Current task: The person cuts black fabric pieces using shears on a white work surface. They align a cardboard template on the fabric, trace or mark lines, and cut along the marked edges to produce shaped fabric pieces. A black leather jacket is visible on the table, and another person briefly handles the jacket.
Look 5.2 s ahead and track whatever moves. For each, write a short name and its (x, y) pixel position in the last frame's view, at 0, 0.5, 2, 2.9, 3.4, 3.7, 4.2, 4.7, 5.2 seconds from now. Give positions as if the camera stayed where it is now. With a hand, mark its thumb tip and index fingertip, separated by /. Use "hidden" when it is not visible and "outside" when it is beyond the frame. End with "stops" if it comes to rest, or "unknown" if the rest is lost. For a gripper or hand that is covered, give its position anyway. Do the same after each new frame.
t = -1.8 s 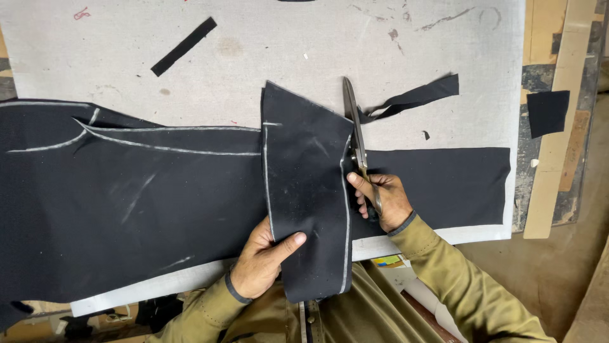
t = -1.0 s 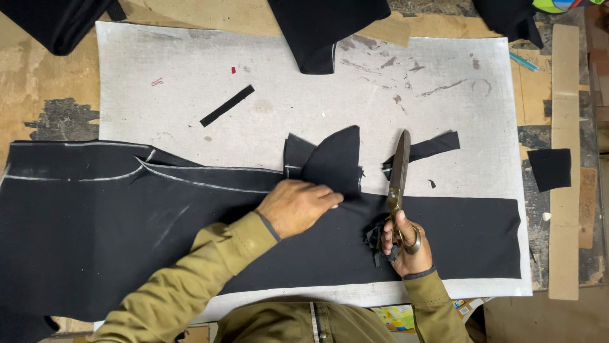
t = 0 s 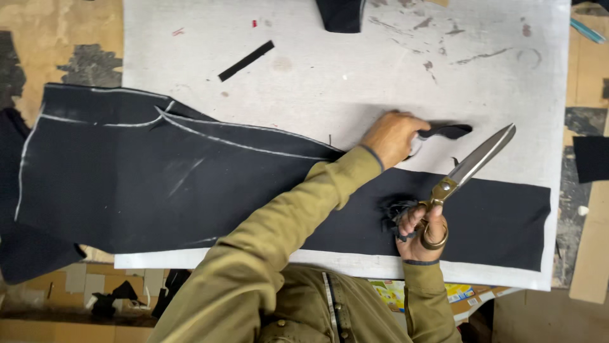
large brass-handled shears: (443, 189) (433, 182) (381, 105) (381, 105) (381, 105) (381, 105) (381, 105) (404, 111) (412, 129)
narrow black fabric scrap: (433, 131) (282, 171) hidden hidden hidden hidden hidden hidden hidden
wedge-shaped chalk-edged black offcut: (252, 138) (275, 148) hidden hidden hidden hidden hidden hidden hidden
large black trouser panel with chalk curve: (228, 186) (228, 186) (189, 195) (179, 192) (147, 183) (121, 187) (306, 143) (301, 145) (293, 152)
left hand: (415, 134)/(431, 128) (258, 153)/(271, 132) (93, 185)/(67, 156) (68, 164)/(21, 152) (71, 162)/(17, 151) (55, 171)/(52, 166) (284, 243)/(280, 246) (226, 207)/(220, 193) (230, 208)/(229, 193)
right hand: (444, 206)/(420, 212) (438, 198)/(417, 208) (299, 207)/(332, 156) (416, 220)/(441, 223) (305, 213)/(313, 201) (282, 202)/(291, 187) (384, 11)/outside (419, 134)/(427, 125) (417, 157)/(433, 150)

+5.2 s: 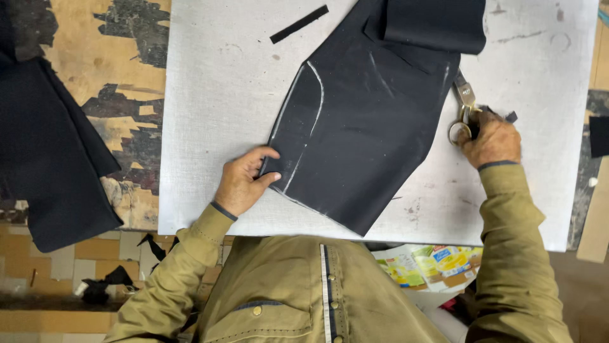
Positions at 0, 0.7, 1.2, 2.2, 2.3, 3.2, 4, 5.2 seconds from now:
large brass-handled shears: (466, 97) (321, 296) (277, 239) (272, 234) (271, 232) (288, 203) (300, 178) (324, 162)
large black trouser panel with chalk curve: (371, 110) (361, 135) (359, 134) (358, 139) (358, 139) (364, 128) (371, 120) (383, 104)
left hand: (279, 173)/(277, 158) (280, 188)/(284, 185) (282, 190)/(285, 185) (280, 190)/(280, 186) stops
right hand: (457, 129)/(472, 122) (309, 327)/(315, 333) (265, 253)/(251, 268) (256, 243)/(246, 262) (254, 243)/(246, 261) (278, 213)/(268, 232) (294, 191)/(284, 213) (316, 174)/(316, 196)

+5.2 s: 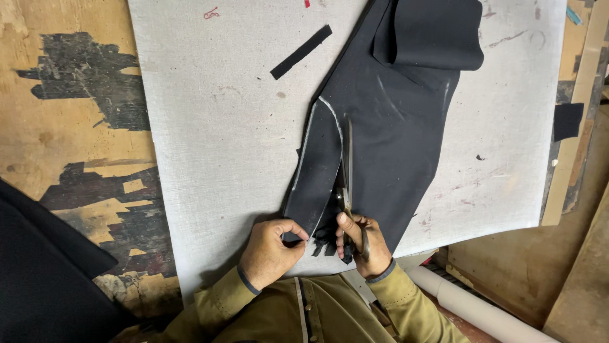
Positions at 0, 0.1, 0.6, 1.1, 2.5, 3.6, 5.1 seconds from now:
large brass-handled shears: (344, 198) (346, 195) (359, 192) (372, 186) (378, 159) (562, 238) (562, 238)
large black trouser panel with chalk curve: (395, 129) (395, 128) (393, 124) (391, 121) (391, 120) (369, 146) (350, 175)
curved chalk-edged black fabric strip: (314, 171) (314, 170) (313, 173) (311, 173) (304, 176) (451, 58) hidden
left hand: (305, 241)/(306, 238) (306, 242)/(306, 240) (305, 243)/(306, 239) (305, 244)/(306, 241) (291, 245)/(293, 238) (353, 226)/(314, 206) (357, 232)/(348, 208)
right hand: (341, 215)/(341, 234) (343, 216)/(345, 233) (356, 217)/(363, 229) (370, 210)/(379, 219) (383, 185)/(397, 184) (478, 54)/(482, 32) (421, 177)/(413, 158)

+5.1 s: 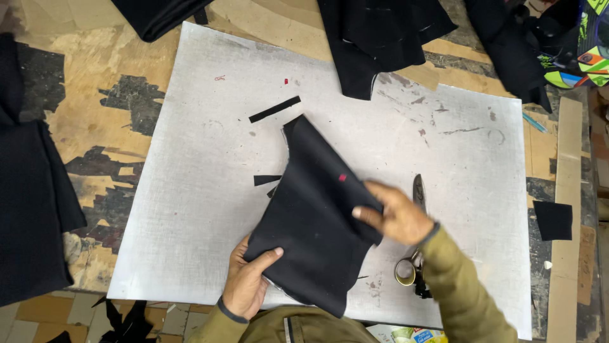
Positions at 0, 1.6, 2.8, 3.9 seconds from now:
large brass-handled shears: (418, 243) (484, 223) hidden (505, 216)
long flared black fabric with straight chalk line: (33, 210) (17, 218) (360, 200) (304, 223)
left hand: (281, 251)/(281, 230) (22, 234)/outside (255, 204)/(225, 165) (114, 228)/(106, 219)
right hand: (350, 215)/(347, 198) (468, 219)/(488, 209) (463, 179)/(468, 167) (486, 222)/(523, 214)

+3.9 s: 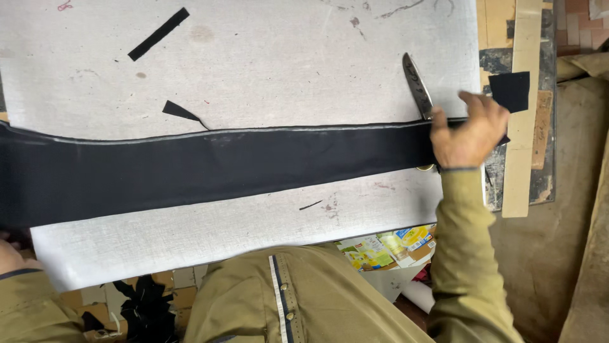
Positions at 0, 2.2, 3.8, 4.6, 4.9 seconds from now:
long flared black fabric with straight chalk line: (238, 167) (211, 184) (269, 203) (228, 184) (230, 179)
left hand: (31, 227)/(18, 220) outside (112, 212)/(67, 160) (123, 190)/(96, 171) (116, 184)/(89, 165)
right hand: (437, 114)/(473, 95) (433, 213)/(428, 213) (457, 167)/(493, 146) (335, 182)/(351, 154) (344, 178)/(353, 156)

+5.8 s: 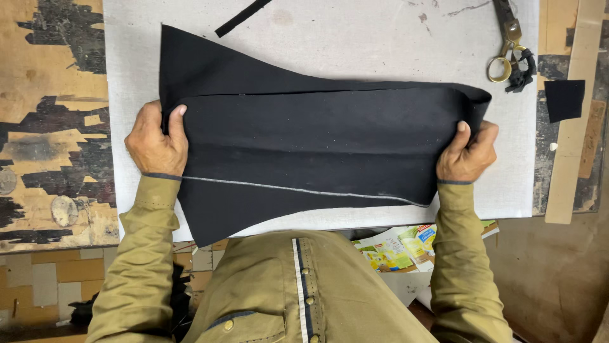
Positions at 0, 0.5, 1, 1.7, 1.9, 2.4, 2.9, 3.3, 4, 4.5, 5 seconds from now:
long flared black fabric with straight chalk line: (309, 143) (303, 135) (308, 134) (308, 134) (308, 134) (308, 134) (308, 134) (302, 158) (294, 115) (298, 118) (312, 146)
long cardboard template strip: (575, 105) (575, 105) (575, 105) (575, 105) outside outside (431, 128) (345, 134) (360, 147) (360, 147) (353, 133)
small square black fabric patch: (564, 99) (564, 99) (564, 99) (564, 99) (564, 99) (573, 99) (542, 93) (542, 93) (542, 93) (542, 93) hidden
left hand: (184, 101)/(170, 101) (181, 110)/(152, 98) (291, 168)/(281, 125) (296, 177)/(282, 126) (297, 177)/(281, 126) (296, 176)/(281, 125) (283, 168)/(267, 133) (184, 135)/(162, 107) (173, 89)/(158, 80) (169, 95)/(150, 77) (206, 153)/(186, 116)
right hand: (463, 115)/(468, 124) (425, 110)/(441, 102) (303, 184)/(327, 122) (553, 137)/(574, 144) (548, 136)/(583, 144) (550, 134)/(590, 134) unknown

